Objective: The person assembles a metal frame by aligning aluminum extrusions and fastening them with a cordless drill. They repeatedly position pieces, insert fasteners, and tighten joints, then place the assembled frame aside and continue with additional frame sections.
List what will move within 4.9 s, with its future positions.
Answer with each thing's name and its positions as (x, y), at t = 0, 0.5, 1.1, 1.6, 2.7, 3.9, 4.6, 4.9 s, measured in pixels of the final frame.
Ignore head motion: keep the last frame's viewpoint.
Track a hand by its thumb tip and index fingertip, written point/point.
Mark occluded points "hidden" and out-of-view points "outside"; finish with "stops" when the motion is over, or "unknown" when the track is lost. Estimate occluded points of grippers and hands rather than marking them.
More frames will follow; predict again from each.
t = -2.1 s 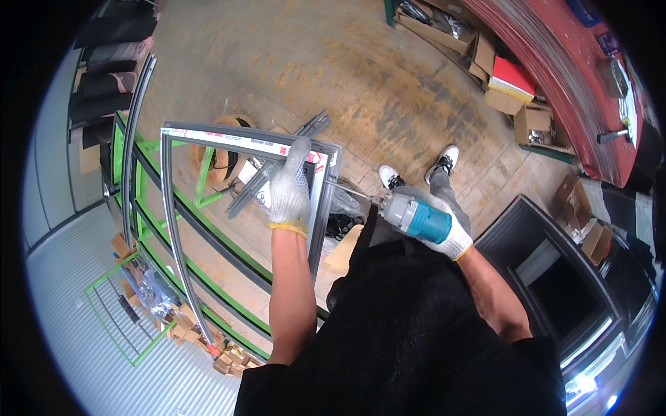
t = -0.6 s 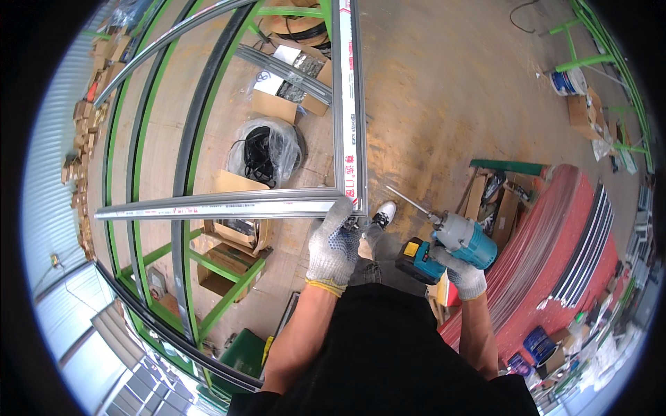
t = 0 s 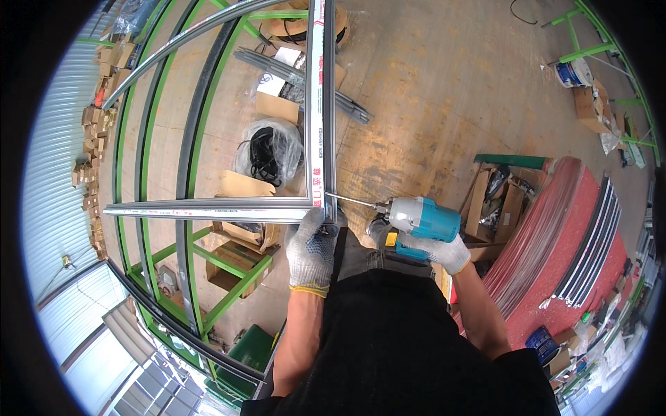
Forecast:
teal cordless drill: (425, 222) (410, 206) (383, 205) (376, 211) (390, 209) (548, 342) (542, 343) (542, 343)
three-sided aluminum frame: (321, 94) (309, 91) (293, 98) (284, 108) (280, 101) hidden (270, 145) (307, 240)
left hand: (314, 208)/(313, 207) (299, 208)/(301, 208) (278, 219)/(282, 220) (269, 216)/(273, 218) (259, 224)/(268, 228) (316, 203)/(318, 202) (225, 233)/(229, 231) (243, 290)/(245, 294)
right hand: (401, 242)/(405, 209) (395, 232)/(386, 204) (373, 231)/(366, 204) (362, 231)/(363, 212) (375, 223)/(371, 206) (543, 318)/(548, 322) (413, 181)/(424, 165) (297, 105)/(310, 69)

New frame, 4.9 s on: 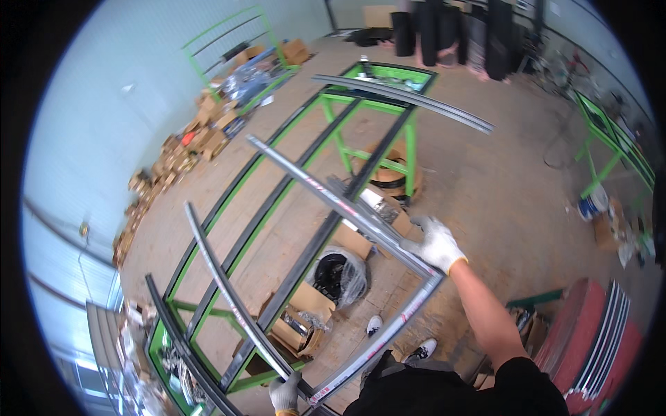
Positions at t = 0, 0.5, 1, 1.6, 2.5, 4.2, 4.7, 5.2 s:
three-sided aluminum frame: (383, 341) (372, 349) (194, 286) (244, 204) hidden hidden (238, 158) (238, 158)
short aluminum extrusion with corner connectors: (600, 338) (600, 338) (600, 338) (600, 338) (600, 338) (600, 288) (516, 273) (471, 282)
left hand: (296, 372)/(293, 377) (258, 346)/(248, 348) (182, 160)/(176, 154) (299, 169)/(299, 162) (415, 339)/(413, 322) (407, 293)/(411, 296) (364, 332)/(366, 327) (368, 376)/(389, 382)
right hand: (407, 243)/(418, 220) (402, 247)/(409, 240) (506, 259)/(491, 253) (439, 362)/(438, 359) (459, 345)/(466, 341) (587, 287)/(591, 284) (516, 281)/(507, 268) (466, 291)/(448, 289)

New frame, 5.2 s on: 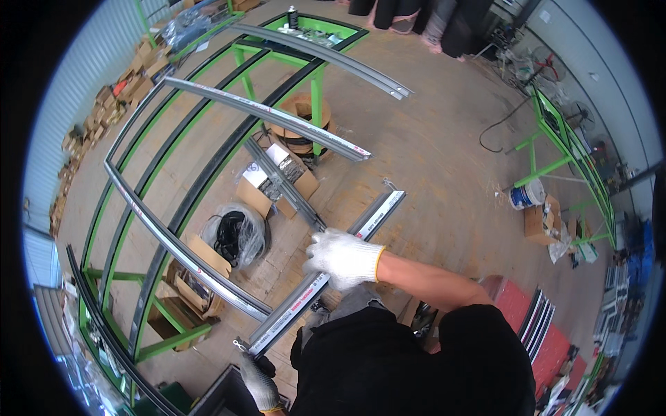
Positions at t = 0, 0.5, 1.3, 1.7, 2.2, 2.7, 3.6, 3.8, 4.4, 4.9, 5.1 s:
three-sided aluminum frame: (130, 118) (130, 118) (130, 118) (130, 118) hidden hidden (125, 134) (126, 136) (124, 136) (118, 153) (114, 158)
short aluminum extrusion with corner connectors: (328, 270) (339, 246) (344, 241) (340, 235) (337, 236) (332, 236) (329, 240) (328, 240) (324, 243) (312, 242) (310, 242)
left hand: (238, 351)/(261, 359) (286, 342)/(302, 347) (296, 334)/(311, 338) (300, 329)/(312, 328) (305, 320)/(319, 328) (302, 316)/(315, 323) (236, 275)/(239, 275) (239, 277)/(241, 276) (243, 278)/(245, 272) stops
right hand: (337, 274)/(317, 269) (343, 254)/(328, 253) (349, 247)/(335, 246) (350, 234)/(335, 230) (337, 281)/(338, 274) (318, 290)/(314, 295) (303, 305)/(299, 301) (302, 304)/(298, 302) (295, 301)/(301, 307) (288, 299)/(297, 317) (288, 301)/(291, 326)

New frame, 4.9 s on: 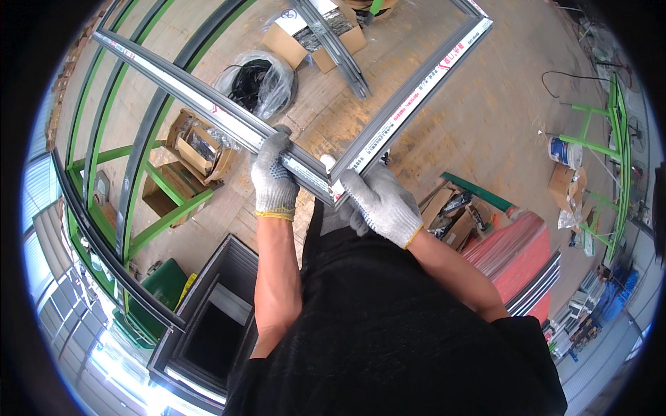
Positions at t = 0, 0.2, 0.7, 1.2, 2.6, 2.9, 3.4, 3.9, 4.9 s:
three-sided aluminum frame: hidden hidden (103, 37) (108, 39) hidden hidden hidden hidden outside
short aluminum extrusion with corner connectors: (414, 100) (414, 98) (411, 99) (407, 101) (450, 57) (467, 43) (471, 34) (423, 72) (415, 87)
left hand: (276, 135)/(281, 129) (279, 135)/(284, 129) (282, 140)/(287, 131) (273, 137)/(279, 130) (291, 5)/(303, 18) outside outside (158, 71)/(160, 87) (255, 163)/(257, 170)
right hand: (345, 170)/(343, 194) (344, 173)/(335, 206) (345, 177)/(337, 207) (331, 187)/(324, 208) (451, 47)/(462, 51) (445, 47)/(456, 46) (443, 32)/(459, 37) (462, 44)/(465, 57) (431, 206)/(437, 206)

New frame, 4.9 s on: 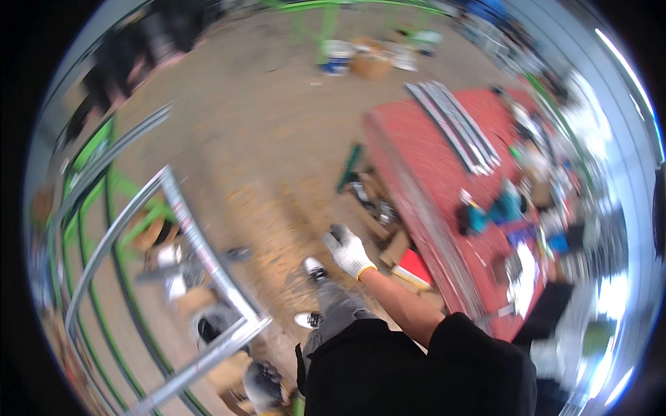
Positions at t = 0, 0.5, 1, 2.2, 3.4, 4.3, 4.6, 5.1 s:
teal cordless drill: (497, 210) (499, 207) (505, 202) (361, 348) (357, 311) (314, 269) (309, 264) (304, 259)
left hand: (257, 362)/(263, 363) (288, 319)/(289, 316) (295, 313)/(301, 315) (243, 339)/(255, 328) (242, 305)/(251, 302) (243, 326)/(249, 323) (250, 323)/(252, 322) (253, 323)/(255, 322)
right hand: (326, 235)/(334, 226) (474, 220)/(486, 220) (479, 196)/(488, 182) (339, 351)/(346, 341) (338, 331)/(337, 316) (317, 294)/(297, 273) (317, 289)/(299, 276) (317, 282)/(308, 276)

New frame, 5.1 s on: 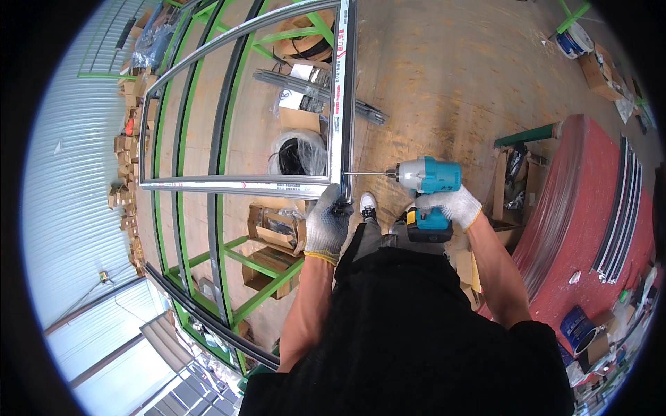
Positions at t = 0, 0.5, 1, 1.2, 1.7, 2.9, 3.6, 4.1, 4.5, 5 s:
teal cordless drill: (430, 180) (432, 179) (440, 179) (446, 177) (449, 180) (414, 292) (339, 294) (343, 289) (334, 260) (328, 247)
three-sided aluminum frame: (143, 138) (143, 138) (140, 148) (141, 152) (141, 148) (142, 141) (142, 141) (142, 141) (146, 136) (148, 132)
short aluminum extrusion with corner connectors: (342, 85) (343, 89) (350, 92) (353, 96) (353, 100) (349, 100) (349, 100) (349, 100) (354, 95) (362, 92)
left hand: (332, 187)/(335, 187) (334, 186)/(335, 188) (344, 187)/(346, 187) (347, 187)/(346, 186) (345, 189)/(345, 187) (294, 180)/(308, 178) (299, 192)/(308, 195) (322, 159)/(319, 157) (368, 149)/(365, 149) (377, 141)/(375, 141)
right hand: (419, 204)/(416, 191) (421, 203)/(418, 188) (426, 205)/(422, 183) (429, 202)/(426, 186) (431, 199)/(429, 180) (396, 272)/(401, 266) (321, 285)/(334, 278) (330, 277)/(341, 273) (327, 255)/(336, 249) (322, 239)/(331, 233)

